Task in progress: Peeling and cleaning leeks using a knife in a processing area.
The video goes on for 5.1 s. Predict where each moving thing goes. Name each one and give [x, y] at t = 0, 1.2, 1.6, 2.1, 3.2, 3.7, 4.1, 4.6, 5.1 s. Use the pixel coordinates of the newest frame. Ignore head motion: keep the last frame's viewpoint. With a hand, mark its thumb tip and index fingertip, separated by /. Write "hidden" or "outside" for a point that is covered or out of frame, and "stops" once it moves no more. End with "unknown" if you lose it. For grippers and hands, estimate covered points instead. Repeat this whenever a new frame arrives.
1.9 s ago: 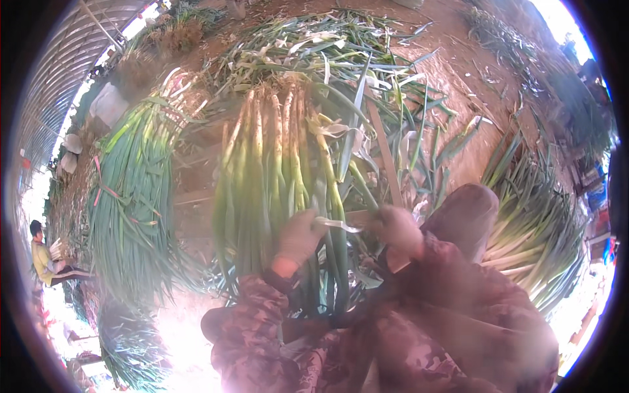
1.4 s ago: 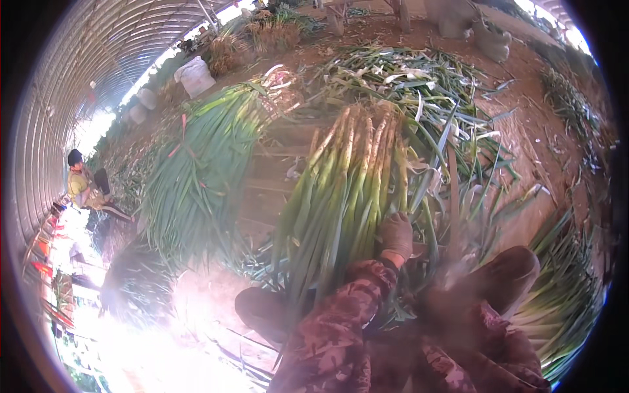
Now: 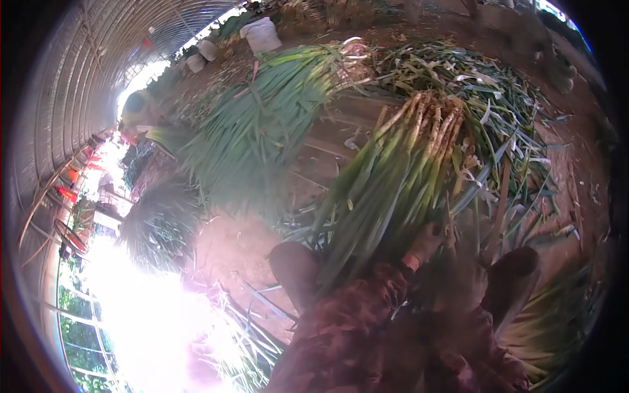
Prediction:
peeling tool with thin metal tip: hidden [457, 267] [457, 258] [461, 218] [479, 182] [479, 180] [469, 247] [477, 216] [482, 186]
thick leek with long leaves: [450, 196] [469, 207] [473, 204] [478, 197] [487, 194] [486, 196] [477, 194] [481, 193] [490, 198]
left hand: [453, 230]/[451, 226] [447, 229]/[441, 221] [446, 231]/[439, 223] [445, 231]/[443, 224] [452, 238]/[443, 228] [452, 242]/[442, 232] [450, 230]/[440, 215] [448, 237]/[445, 224] [464, 238]/[462, 225]
right hand: [454, 271]/[464, 263] [451, 304]/[460, 296] [451, 287]/[460, 280] [457, 244]/[465, 239] [471, 194]/[476, 193] [475, 198]/[483, 195] [471, 274]/[476, 265] [513, 314]/[513, 301] [480, 209]/[490, 187]

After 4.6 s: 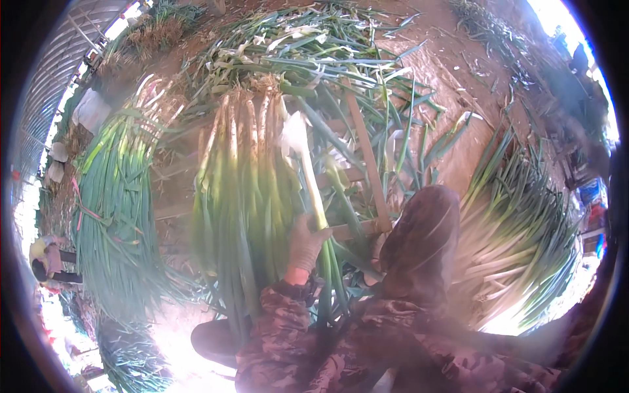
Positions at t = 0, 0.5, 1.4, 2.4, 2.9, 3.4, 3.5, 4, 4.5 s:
peeling tool with thin metal tip: [339, 200] [325, 165] [322, 176] [295, 182] [295, 142] [328, 230] [331, 225] [335, 252] [347, 278]
thick leek with long leaves: [316, 196] [327, 201] [366, 186] stops
leek with curved white stalk: hidden hidden [282, 183] [285, 173] [283, 176] [289, 191] [290, 189] [287, 194] [294, 206]
left hand: [326, 230]/[316, 218] [343, 223]/[333, 210] [351, 243]/[342, 233] [297, 213]/[278, 210] [304, 224]/[287, 214] [317, 229]/[296, 219] [321, 230]/[298, 221] [306, 229]/[305, 223] [315, 241]/[309, 231]
right hand: [446, 269]/[438, 251] [338, 191]/[337, 159] [325, 209]/[329, 177] [301, 197]/[306, 179] [295, 153]/[303, 145] [340, 253]/[343, 222] [341, 252]/[346, 221] [355, 280]/[355, 252] [367, 312]/[368, 274]

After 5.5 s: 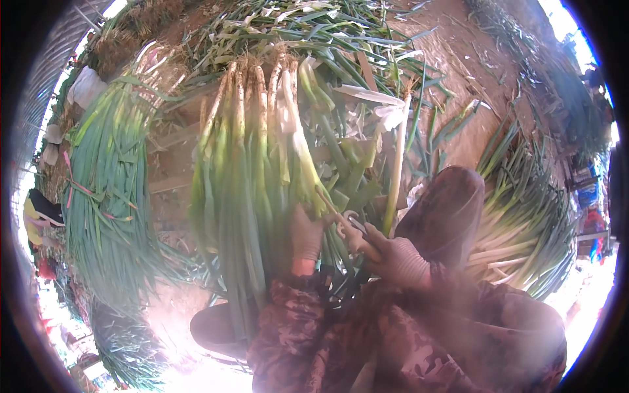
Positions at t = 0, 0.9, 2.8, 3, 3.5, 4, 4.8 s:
peeling tool with thin metal tip: [353, 236] [314, 128] [324, 195] [318, 172] [307, 125] [309, 110] [300, 209]
leek with curved white stalk: [309, 172] [309, 161] [390, 138] stops
leek with straight stalk: [283, 152] [283, 152] [292, 150] [291, 143] [287, 140] [298, 137] [322, 140]
left hand: [329, 216]/[311, 207] [331, 218]/[321, 206] [311, 202]/[302, 190] [309, 192]/[297, 183] [311, 193]/[297, 184] [324, 195]/[310, 187] [266, 190]/[261, 183]
right hand: [369, 263]/[369, 226] [323, 150]/[328, 134] [342, 224]/[343, 203] [331, 192]/[336, 171] [317, 144]/[324, 127] [316, 133]/[320, 111] [316, 233]/[317, 209]

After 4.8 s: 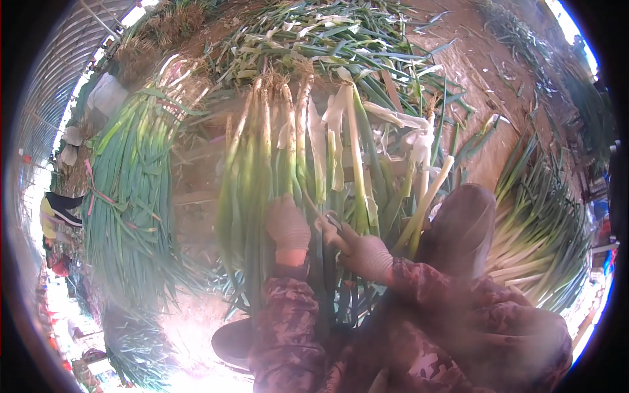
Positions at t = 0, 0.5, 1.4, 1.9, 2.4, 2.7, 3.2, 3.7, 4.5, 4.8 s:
peeling tool with thin metal tip: [327, 228] [320, 191] [317, 110] [340, 184] [340, 213] [339, 184] [324, 129] [342, 132] [340, 198] [347, 181]
leek with thick white stalk: [302, 167] [300, 162] [300, 151] [306, 157] [307, 163] [310, 160] [309, 162] [322, 158] [374, 166] [374, 166]
leek with loose pale skin: [290, 165] [290, 165] [290, 165] [290, 165] [290, 165] [290, 165] [294, 149] [300, 148] [304, 157] [341, 154]
left hand: [294, 208]/[289, 201] [294, 204]/[290, 197] [302, 208]/[290, 203] [308, 199]/[290, 196] [315, 196]/[297, 192] [315, 194]/[300, 191] [318, 199]/[304, 194] [331, 194]/[317, 191] [310, 188]/[298, 187] [347, 204]/[337, 201]
right hand: [343, 252]/[344, 228] [332, 213]/[335, 195] [321, 130]/[328, 118] [341, 209]/[343, 182] [351, 239]/[358, 209] [350, 213]/[354, 184] [332, 150]/[329, 136] [352, 158]/[350, 138] [357, 229]/[355, 199] [361, 209]/[358, 178]

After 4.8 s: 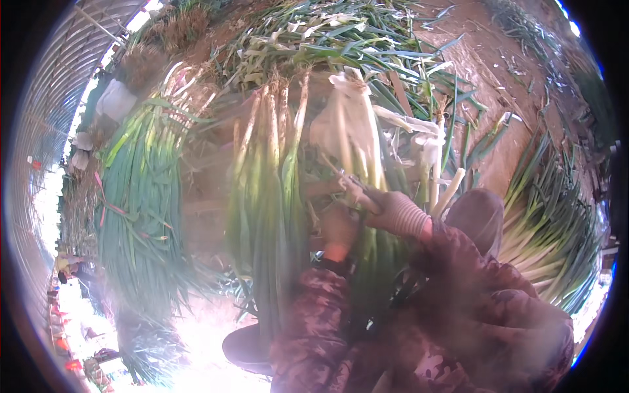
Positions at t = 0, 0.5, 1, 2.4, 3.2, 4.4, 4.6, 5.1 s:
peeling tool with thin metal tip: [355, 191] [332, 229] [346, 213] [335, 173] [319, 140] [347, 211] [357, 247] [340, 203]
leek with loose pale skin: [347, 167] [350, 183] stops
slender leek: [292, 155] [292, 155] [294, 165] [315, 187] [310, 179] [331, 183] stops
thin leek: hidden hidden hidden [295, 165] [295, 165] [304, 182] [314, 194] [310, 196]
left hand: [356, 211]/[346, 208] [282, 209]/[272, 193] [300, 192]/[288, 186] [327, 222]/[324, 217] [325, 227]/[327, 223] [325, 215]/[311, 212] [339, 230]/[324, 227] [331, 233]/[320, 226]
right hand: [369, 219]/[366, 187] [352, 256]/[351, 230] [355, 247]/[356, 214] [343, 195]/[348, 177] [325, 156]/[328, 141] [360, 242]/[362, 217] [375, 267]/[368, 247] [353, 227]/[356, 204]

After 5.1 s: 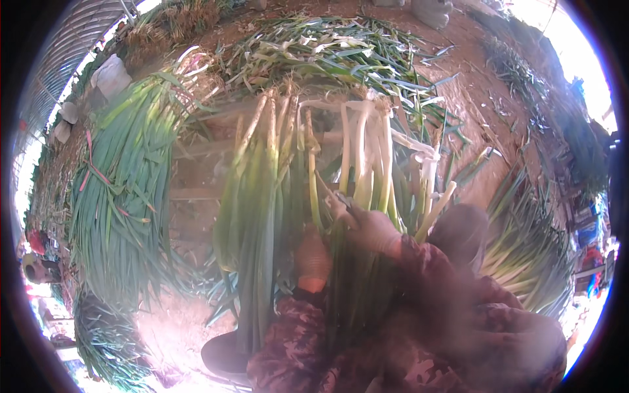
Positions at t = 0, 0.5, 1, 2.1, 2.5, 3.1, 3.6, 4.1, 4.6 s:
peeling tool with thin metal tip: [338, 206] [322, 164] [333, 155] [330, 214] [336, 244] [326, 243] [320, 218] [316, 197] [323, 196]
thin leek: [313, 195] [310, 187] [321, 190] [324, 177] stops
leek with brownish stalk: [285, 160] [285, 160] [285, 160] [311, 164] [312, 178] [301, 172] [301, 172] [302, 170] [306, 167]
left hand: [324, 237]/[313, 229] [322, 237]/[312, 229] [328, 241]/[321, 233] [312, 212]/[308, 207] [302, 233]/[298, 227] [300, 219]/[295, 206] [300, 214]/[292, 206] [302, 209]/[294, 204] [306, 204]/[296, 202]
right hand: [349, 230]/[352, 209] [329, 187]/[335, 172] [334, 178]/[339, 160] [346, 245]/[346, 213] [350, 273]/[345, 249] [337, 274]/[343, 241] [327, 244]/[336, 223] [319, 223]/[332, 204] [327, 223]/[338, 199]

